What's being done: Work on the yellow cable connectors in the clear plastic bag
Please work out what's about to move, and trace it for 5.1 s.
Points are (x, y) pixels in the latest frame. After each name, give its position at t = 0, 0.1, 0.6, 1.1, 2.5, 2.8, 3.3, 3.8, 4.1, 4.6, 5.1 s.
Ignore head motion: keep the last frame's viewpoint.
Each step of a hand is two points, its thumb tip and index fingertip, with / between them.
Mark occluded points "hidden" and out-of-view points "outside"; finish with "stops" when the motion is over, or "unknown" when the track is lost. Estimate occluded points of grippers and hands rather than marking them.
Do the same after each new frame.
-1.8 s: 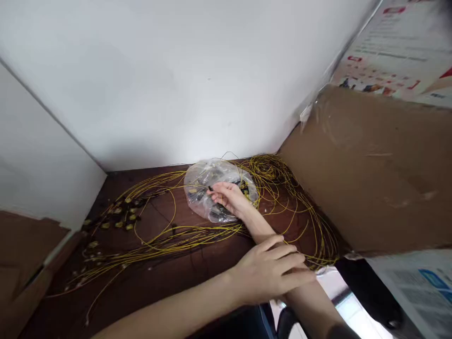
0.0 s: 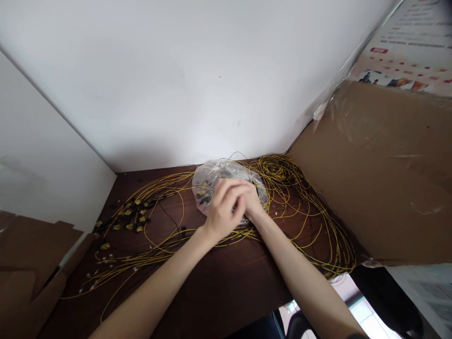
left hand: (244, 199)/(251, 193) (227, 188)/(229, 180) (226, 188)/(226, 184) (227, 188)/(225, 184) (228, 190)/(228, 186) (227, 190)/(227, 186) (223, 187)/(224, 181) (224, 185)/(227, 184) (225, 185)/(227, 188) (225, 186)/(226, 190) (224, 186)/(225, 185)

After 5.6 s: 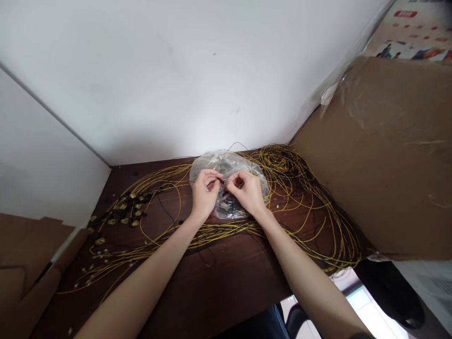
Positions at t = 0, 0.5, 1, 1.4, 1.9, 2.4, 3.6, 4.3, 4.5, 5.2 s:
left hand: (220, 182)/(218, 175) (225, 183)/(225, 176) (225, 183)/(224, 179) (224, 183)/(224, 180) (225, 185)/(227, 183) (225, 183)/(224, 180) (225, 185)/(226, 183) (224, 183)/(223, 179) stops
right hand: (230, 182)/(229, 185) (229, 184)/(228, 185) (231, 182)/(231, 185) (232, 183)/(231, 185) (231, 184)/(230, 186) (228, 181)/(232, 175) (229, 183)/(241, 178) (229, 181)/(229, 192) stops

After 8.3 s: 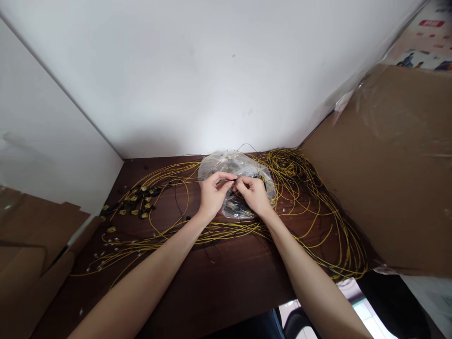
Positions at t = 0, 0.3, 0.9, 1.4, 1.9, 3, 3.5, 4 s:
left hand: (233, 182)/(234, 179) (233, 182)/(234, 180) (235, 181)/(237, 176) (234, 182)/(237, 178) (234, 181)/(236, 177) (288, 269)/(292, 228) (211, 177)/(215, 135) (188, 198)/(197, 187)

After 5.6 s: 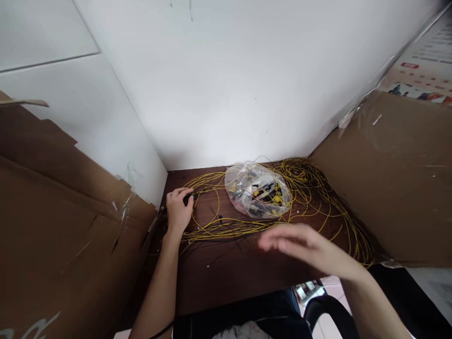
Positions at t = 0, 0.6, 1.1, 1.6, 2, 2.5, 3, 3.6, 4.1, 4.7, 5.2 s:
thin black wire: (226, 251) (226, 251) (242, 217) (248, 218) (247, 217) (250, 218) (249, 217) (250, 216) (249, 219) (240, 209) (238, 208)
left hand: (191, 196)/(194, 190) (221, 202)/(225, 191) (238, 214)/(244, 209) (237, 210)/(239, 203) (244, 210)/(250, 200) (252, 215)/(251, 220) (251, 216)/(250, 221) (251, 215)/(250, 220) (251, 218)/(250, 222) (246, 213)/(249, 205) (243, 212)/(250, 204)
right hand: (279, 246)/(262, 245) (253, 195)/(250, 198) (248, 216)/(246, 227) (265, 218)/(258, 221) (261, 223)/(254, 226) (260, 223)/(253, 223) (258, 220)/(252, 219) (255, 220)/(254, 219) (254, 220)/(253, 223) (270, 199)/(266, 201) (268, 196)/(265, 197)

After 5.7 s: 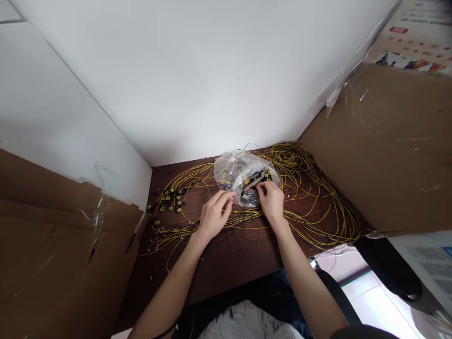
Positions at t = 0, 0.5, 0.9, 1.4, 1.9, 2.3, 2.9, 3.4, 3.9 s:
thin black wire: (230, 200) (230, 198) (231, 198) (229, 201) (227, 199) (226, 197) (226, 197) (224, 196) (221, 195)
small black connector: hidden hidden (261, 186) (235, 197) (234, 198) (233, 196) (233, 195) (230, 194) (226, 194)
left hand: (231, 203)/(238, 195) (231, 203)/(237, 191) (231, 203)/(238, 192) (235, 204)/(236, 202) (233, 202)/(232, 198) (231, 200)/(232, 196) (231, 200)/(234, 195) (230, 197)/(232, 193) (226, 196)/(228, 193)
right hand: (260, 186)/(257, 188) (258, 189)/(255, 192) (261, 187)/(260, 190) (239, 200)/(237, 202) (237, 199)/(236, 200) (236, 201)/(235, 202) (236, 199)/(236, 201) stops

